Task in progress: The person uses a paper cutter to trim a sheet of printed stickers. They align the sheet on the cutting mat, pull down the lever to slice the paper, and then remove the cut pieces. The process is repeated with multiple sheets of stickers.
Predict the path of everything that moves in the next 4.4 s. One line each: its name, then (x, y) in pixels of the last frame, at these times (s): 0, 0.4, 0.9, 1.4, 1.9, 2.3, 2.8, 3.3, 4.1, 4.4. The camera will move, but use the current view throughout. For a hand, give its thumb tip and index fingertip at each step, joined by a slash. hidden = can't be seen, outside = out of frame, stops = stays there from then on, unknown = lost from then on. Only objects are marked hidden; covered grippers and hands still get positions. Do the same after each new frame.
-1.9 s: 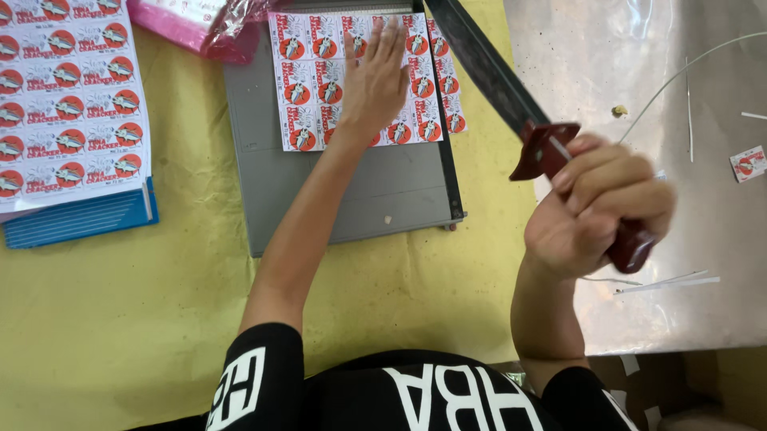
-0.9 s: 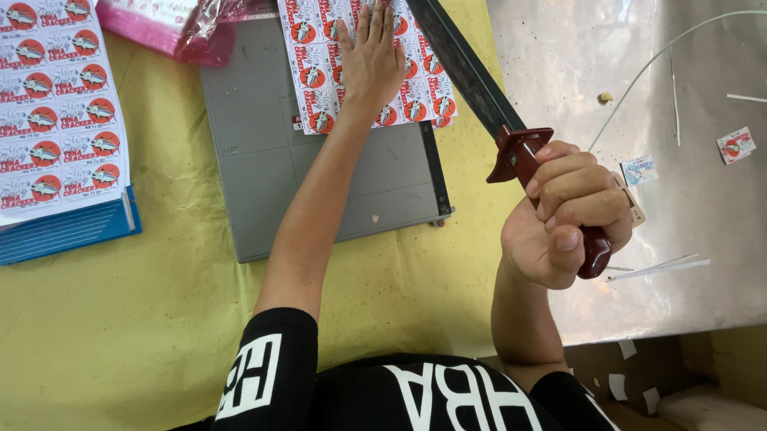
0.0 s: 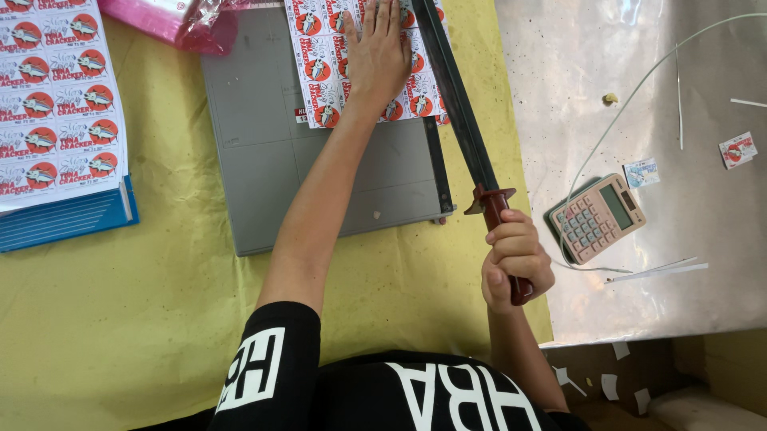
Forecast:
paper cutter blade lever with red handle: (472, 150) (465, 156) (462, 156) (496, 130) (508, 119) (505, 120) (477, 139) (465, 151) (455, 152) (525, 111)
red and white sticker sheet: (366, 55) (364, 54) (363, 55) (362, 55) (384, 56) (388, 52) (385, 52) (380, 52) (380, 52) (382, 70)
left hand: (403, 37)/outside (404, 38)/outside (405, 39)/outside (403, 39)/outside (395, 39)/(381, 1) (394, 34)/outside (396, 32)/outside (397, 31)/outside (399, 34)/outside (393, 44)/(378, 7)
right hand: (494, 267)/(501, 266) (477, 267)/(486, 270) (470, 268)/(479, 272) (545, 262)/(539, 239) (590, 226)/(575, 218) (570, 223)/(560, 223) (515, 250)/(515, 252) (478, 258)/(488, 261) (461, 262)/(471, 263) (617, 213)/(597, 201)

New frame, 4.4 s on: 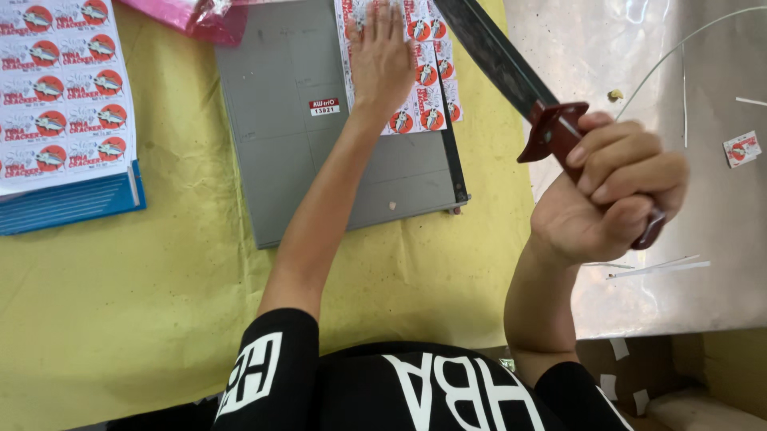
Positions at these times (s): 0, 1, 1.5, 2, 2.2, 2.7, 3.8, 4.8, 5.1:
paper cutter blade lever with red handle: (535, 105) (515, 119) (488, 142) (474, 146) (471, 147) (470, 146) (549, 97) (519, 116) (501, 137)
red and white sticker sheet: (391, 66) (414, 47) (407, 50) (405, 49) (403, 49) (404, 51) (428, 57) (430, 46) (428, 46)
left hand: (403, 40)/(389, 2) (409, 22)/outside (408, 19)/outside (412, 20)/outside (412, 22)/outside (413, 23)/outside (415, 83)/(395, 6) (416, 67)/outside (421, 65)/outside
right hand: (624, 208)/(605, 197) (575, 222)/(562, 222) (517, 249)/(515, 250) (495, 255)/(497, 255) (489, 256)/(491, 256) (471, 252)/(485, 257) (717, 295)/(638, 190) (608, 262)/(572, 226) (566, 281)/(539, 252)

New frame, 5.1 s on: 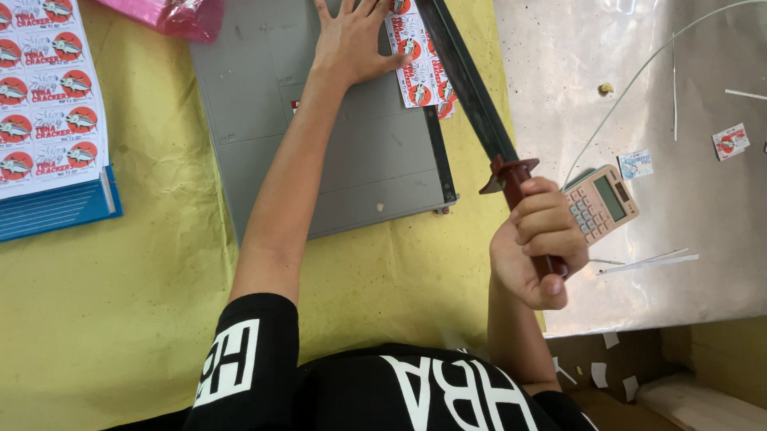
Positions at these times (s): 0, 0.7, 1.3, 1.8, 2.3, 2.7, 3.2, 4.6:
paper cutter blade lever with red handle: (491, 134) (467, 147) (471, 148) (496, 127) (483, 142) (470, 149) (506, 124) (468, 151)
red and white sticker sheet: (417, 43) (410, 47) (402, 52) (376, 20) (394, 9) (392, 10) (378, 19) hidden
left hand: (410, 62)/outside (416, 62)/outside (403, 55)/(395, 17) (392, 24)/outside (392, 11)/outside (393, 15)/outside (361, 23)/(352, 3) unknown
right hand: (557, 276)/(531, 247) (497, 279)/(489, 263) (504, 258)/(500, 259) (547, 274)/(541, 245) (515, 278)/(517, 261) (497, 279)/(497, 264) (612, 271)/(568, 238) (508, 290)/(496, 269)

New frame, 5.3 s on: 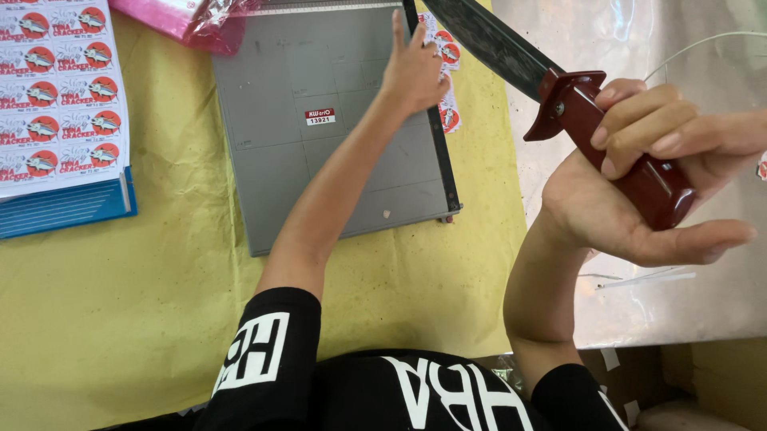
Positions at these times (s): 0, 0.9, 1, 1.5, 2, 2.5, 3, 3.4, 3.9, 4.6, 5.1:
paper cutter blade lever with red handle: (545, 86) (535, 96) (534, 97) (532, 103) (546, 102) (527, 109) (516, 110) (514, 118) (487, 144) (476, 157) (517, 130)
red and white sticker sheet: (58, 86) (58, 86) (58, 86) (213, 105) (327, 112) (332, 86) (334, 70) (333, 67) (335, 64) (336, 59) (330, 86)
pile of sticker strips: (446, 77) (477, 113) stops
left hand: (445, 79)/(429, 65) (149, 158)/(107, 147) (146, 157)/(109, 152) (253, 234)/(267, 188) (327, 181)/(330, 146) (400, 53)/(399, 21) (405, 30)/outside (407, 28)/outside (409, 24)/outside (410, 24)/outside (418, 80)/(409, 37)
right hand: (749, 246)/(674, 147) (657, 218)/(638, 174) (655, 220)/(636, 176) (611, 206)/(632, 175) (620, 206)/(639, 178) (584, 200)/(584, 192) (569, 210)/(569, 207) (559, 220)/(560, 216) (506, 253)/(516, 250) (480, 260)/(494, 263) (575, 267)/(561, 224)

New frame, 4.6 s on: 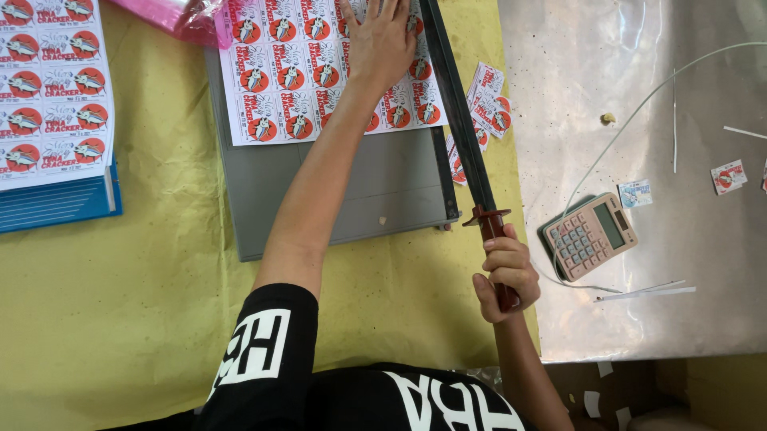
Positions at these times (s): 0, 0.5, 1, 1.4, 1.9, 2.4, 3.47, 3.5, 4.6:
paper cutter blade lever with red handle: (473, 168) (518, 145) (523, 123) (514, 126) (506, 131) (481, 151) (466, 156) (466, 157) (516, 119)
red and white sticker sheet: (332, 63) (325, 92) (360, 98) (362, 88) (364, 88) (365, 85) (368, 80) (368, 81) (320, 81)
left hand: (408, 31)/outside (415, 87)/(406, 44) (402, 59)/(400, 16) (410, 41)/outside (410, 40)/outside (411, 38)/outside (412, 37)/outside (413, 37)/outside (402, 52)/(393, 14)
right hand: (476, 273)/(491, 277) (576, 288)/(560, 242) (590, 219)/(593, 213) (570, 219)/(573, 220) (555, 227)/(556, 230) (502, 260)/(511, 262) (476, 263)/(486, 268) (474, 263)/(485, 268) (597, 213)/(590, 209)

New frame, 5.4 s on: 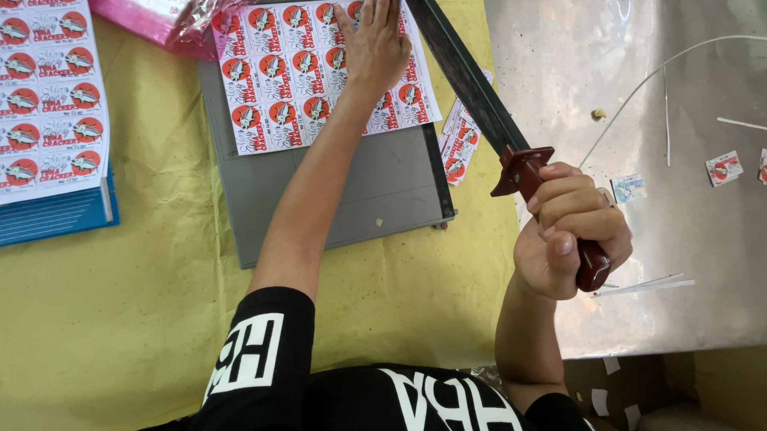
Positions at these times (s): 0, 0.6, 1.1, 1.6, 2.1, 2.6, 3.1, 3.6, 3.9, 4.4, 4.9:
paper cutter blade lever with red handle: (501, 132) (499, 134) (493, 141) (474, 161) (467, 163) (516, 133) (513, 121) (508, 118) (507, 119) (508, 127) (498, 135)
red and white sticker sheet: (324, 69) (324, 72) (325, 67) (326, 66) (326, 64) (319, 105) (358, 112) (353, 98) (357, 98) stops
left hand: (402, 35)/outside (403, 35)/outside (404, 33)/outside (405, 29)/outside (408, 30)/outside (397, 120)/(393, 77) (406, 70)/(402, 30) (403, 51)/(393, 3) stops
right hand: (564, 231)/(559, 231) (562, 237)/(558, 234) (547, 251)/(545, 248) (495, 275)/(501, 270) (477, 274)/(485, 273) (597, 270)/(588, 235) (594, 224)/(589, 222) (577, 233)/(574, 230) (575, 235)/(572, 234) (575, 240)/(569, 241) (555, 256)/(554, 253)

